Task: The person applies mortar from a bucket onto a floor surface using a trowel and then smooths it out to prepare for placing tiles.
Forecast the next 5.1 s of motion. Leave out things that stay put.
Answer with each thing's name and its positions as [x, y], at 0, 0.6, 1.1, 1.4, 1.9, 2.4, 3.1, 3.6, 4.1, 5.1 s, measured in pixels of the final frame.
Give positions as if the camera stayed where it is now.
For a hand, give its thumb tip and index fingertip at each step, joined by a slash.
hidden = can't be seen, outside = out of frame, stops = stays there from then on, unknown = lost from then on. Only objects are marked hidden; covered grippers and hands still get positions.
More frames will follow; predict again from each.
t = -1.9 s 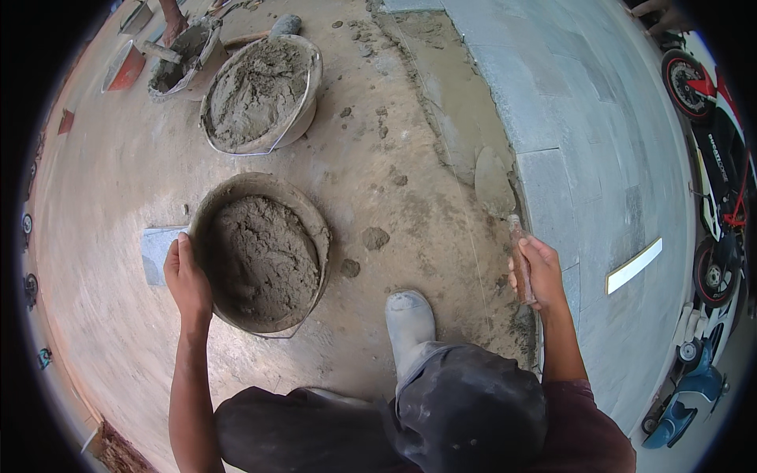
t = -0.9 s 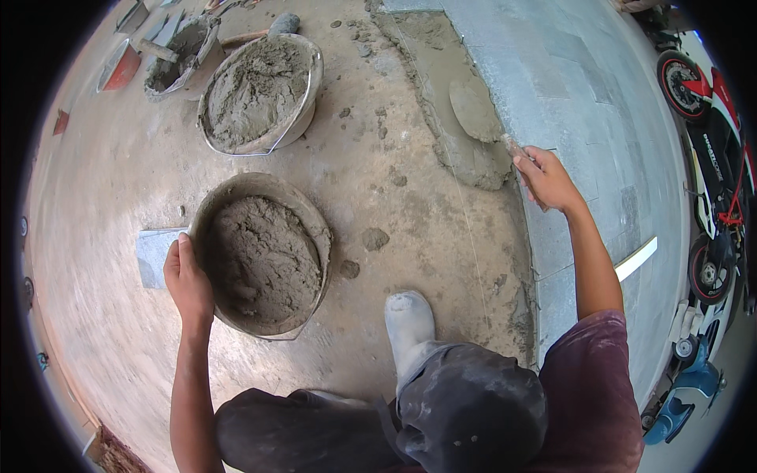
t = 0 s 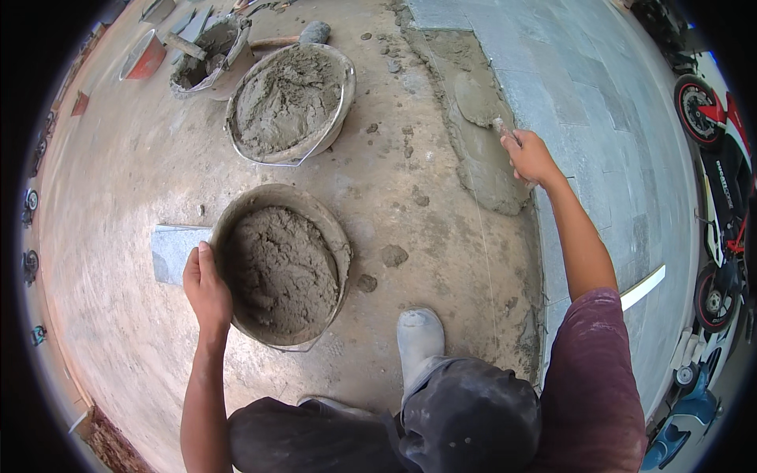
mortar trowel with wooden handle: [487, 116] [516, 152] [516, 207] [503, 248] [347, 258] [316, 299] [444, 276] [524, 249] [537, 252] [545, 215]
mortar-coated bucket, partly full: [280, 266] [278, 264] [279, 264] [279, 268] [279, 272] [275, 270] [265, 270] [268, 265] stops
left hand: [201, 244]/[218, 253] [199, 242]/[217, 246] [205, 237]/[215, 261] [220, 237]/[218, 266] [226, 238]/[231, 259] [210, 246]/[219, 266] [192, 256]/[203, 274] [194, 249]/[205, 268] [193, 252]/[205, 269] [197, 247]/[207, 269]
right hand: [502, 138]/[510, 151] [528, 182]/[534, 195] [533, 251]/[537, 249] [515, 295]/[520, 279] [384, 280]/[402, 262] [349, 326]/[369, 317] [467, 316]/[478, 315] [522, 285]/[534, 274] [533, 298]/[544, 283] [574, 271]/[571, 250]

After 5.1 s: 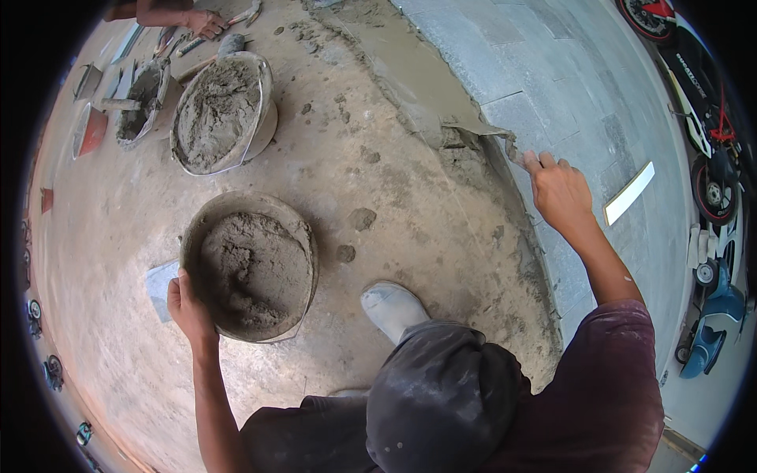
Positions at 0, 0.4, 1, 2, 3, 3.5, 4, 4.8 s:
mortar trowel with wooden handle: [497, 135] [505, 161] [517, 168] [313, 271] [497, 183] [512, 182] [498, 188] [494, 186]
left hand: [179, 270]/[194, 288] [178, 272]/[194, 289] [190, 264]/[201, 287] [210, 243]/[218, 265] [181, 256]/[193, 278] [180, 262]/[192, 285] [185, 252]/[198, 271] [186, 250]/[198, 271]
right hand: [546, 182]/[536, 162] [551, 201]/[540, 183] [563, 216]/[558, 191] [347, 271]/[362, 264] [517, 219]/[520, 204] [519, 239]/[528, 213] [502, 241]/[511, 217] [504, 242]/[512, 216]

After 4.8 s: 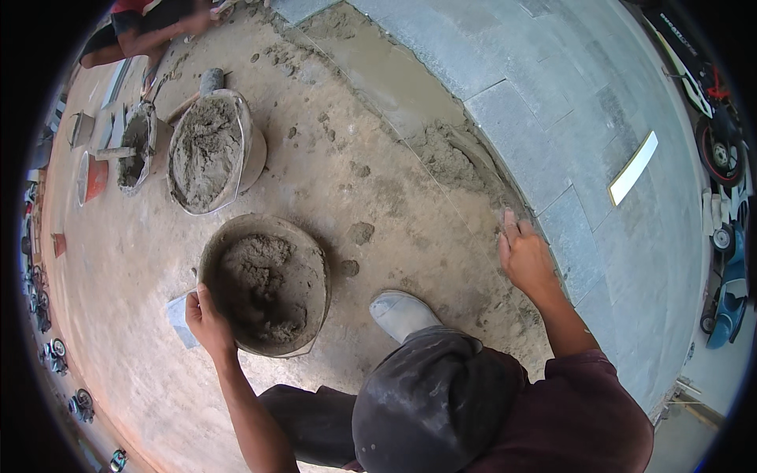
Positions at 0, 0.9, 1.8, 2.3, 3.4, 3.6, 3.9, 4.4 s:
mortar trowel with wooden handle: [490, 180] [496, 178] [484, 175] [501, 189] [490, 181] [500, 214] [462, 163] [498, 208]
right hand: [506, 235]/[511, 208] [516, 232]/[520, 204] [503, 203]/[503, 211] [517, 216]/[515, 228] [508, 206]/[504, 214] [517, 248]/[515, 258] [486, 185]/[488, 197] [516, 233]/[518, 246]

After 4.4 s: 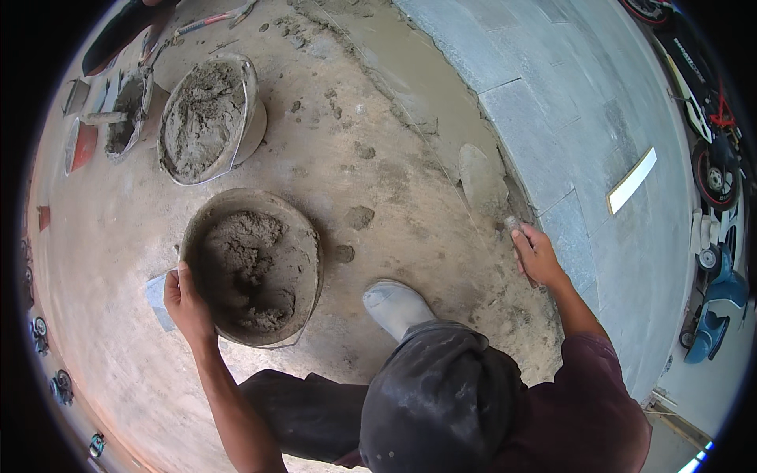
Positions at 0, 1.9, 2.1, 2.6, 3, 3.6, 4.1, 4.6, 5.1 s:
mortar trowel with wooden handle: [498, 206] [478, 194] [492, 179] [497, 184] [500, 188] [485, 149] [488, 173] [474, 169] [496, 191]
left hand: [179, 263]/[194, 280] [184, 251]/[197, 275] [187, 249]/[199, 273] [178, 259]/[192, 280] [183, 254]/[195, 277] [182, 255]/[193, 279] [187, 248]/[198, 275] [185, 251]/[195, 278] [180, 256]/[192, 280]
right hand: [514, 232]/[515, 245] [495, 237]/[502, 219] [507, 219]/[516, 194] [516, 230]/[521, 205] [521, 234]/[525, 206] [509, 181]/[511, 167] [511, 192]/[511, 212] [505, 190]/[508, 203] [522, 222]/[518, 219]

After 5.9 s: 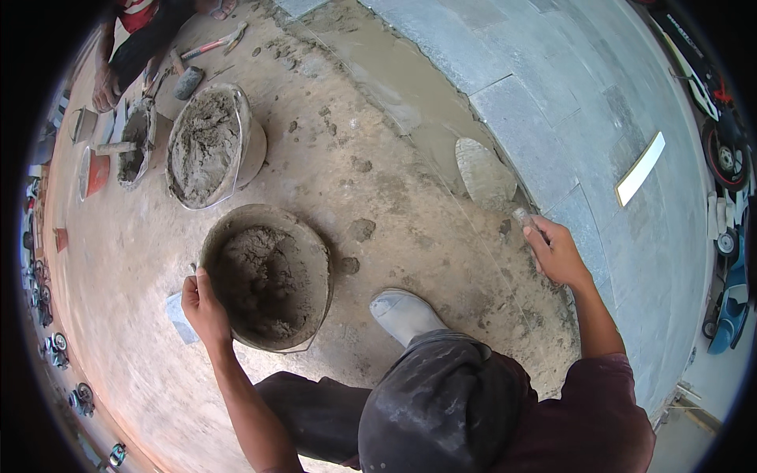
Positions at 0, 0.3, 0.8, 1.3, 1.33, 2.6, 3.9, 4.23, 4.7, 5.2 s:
mortar trowel with wooden handle: [505, 197] [461, 136] [507, 173] [520, 216] [523, 221] [506, 186] [515, 216] [501, 196] [501, 202] [424, 280]
mortar-coated bucket, partly full: [266, 278] [269, 275] [268, 276] [262, 281] [261, 280] [263, 280] [265, 277] [261, 282] [263, 285] [296, 308]
left hand: [198, 269]/[208, 292] [202, 265]/[213, 289] [202, 264]/[213, 288] [194, 274]/[206, 296] [193, 274]/[206, 295] [194, 274]/[206, 294] [197, 269]/[210, 291] [192, 274]/[205, 293] [207, 276]/[214, 280] [252, 304]/[252, 298]
right hand: [526, 229]/[524, 236] [484, 157]/[488, 163] [534, 197]/[533, 206] [540, 245]/[538, 250] [541, 248]/[539, 252] [523, 212]/[522, 227] [534, 245]/[538, 248] [524, 228]/[529, 233] [520, 223]/[524, 240] [460, 328]/[478, 309]

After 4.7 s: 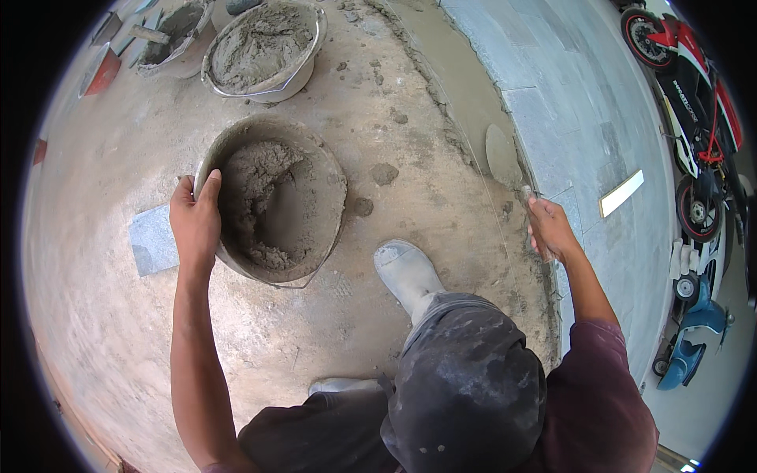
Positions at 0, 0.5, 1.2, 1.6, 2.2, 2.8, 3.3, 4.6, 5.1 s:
mortar trowel with wooden handle: [515, 177] [454, 219] [398, 153] [394, 169] [386, 223] [459, 106] [475, 37] [453, 45] [451, 34]
mortar-coated bucket, partly full: [271, 200] [318, 219] [342, 210] stops
left hand: [212, 169]/[213, 183] [268, 203]/[267, 199] [281, 169]/[277, 196] [278, 161]/[272, 194] [282, 159]/[279, 192] [267, 169]/[260, 204] [265, 171]/[258, 206] [269, 168]/[262, 202] [273, 165]/[262, 200]
right hand: [530, 198]/[528, 215] [483, 272]/[499, 257] [448, 189]/[455, 166] [440, 193]/[451, 182] [428, 234]/[440, 230] [486, 130]/[486, 149] [487, 71]/[492, 60] [466, 55]/[463, 67] [459, 43]/[458, 59]

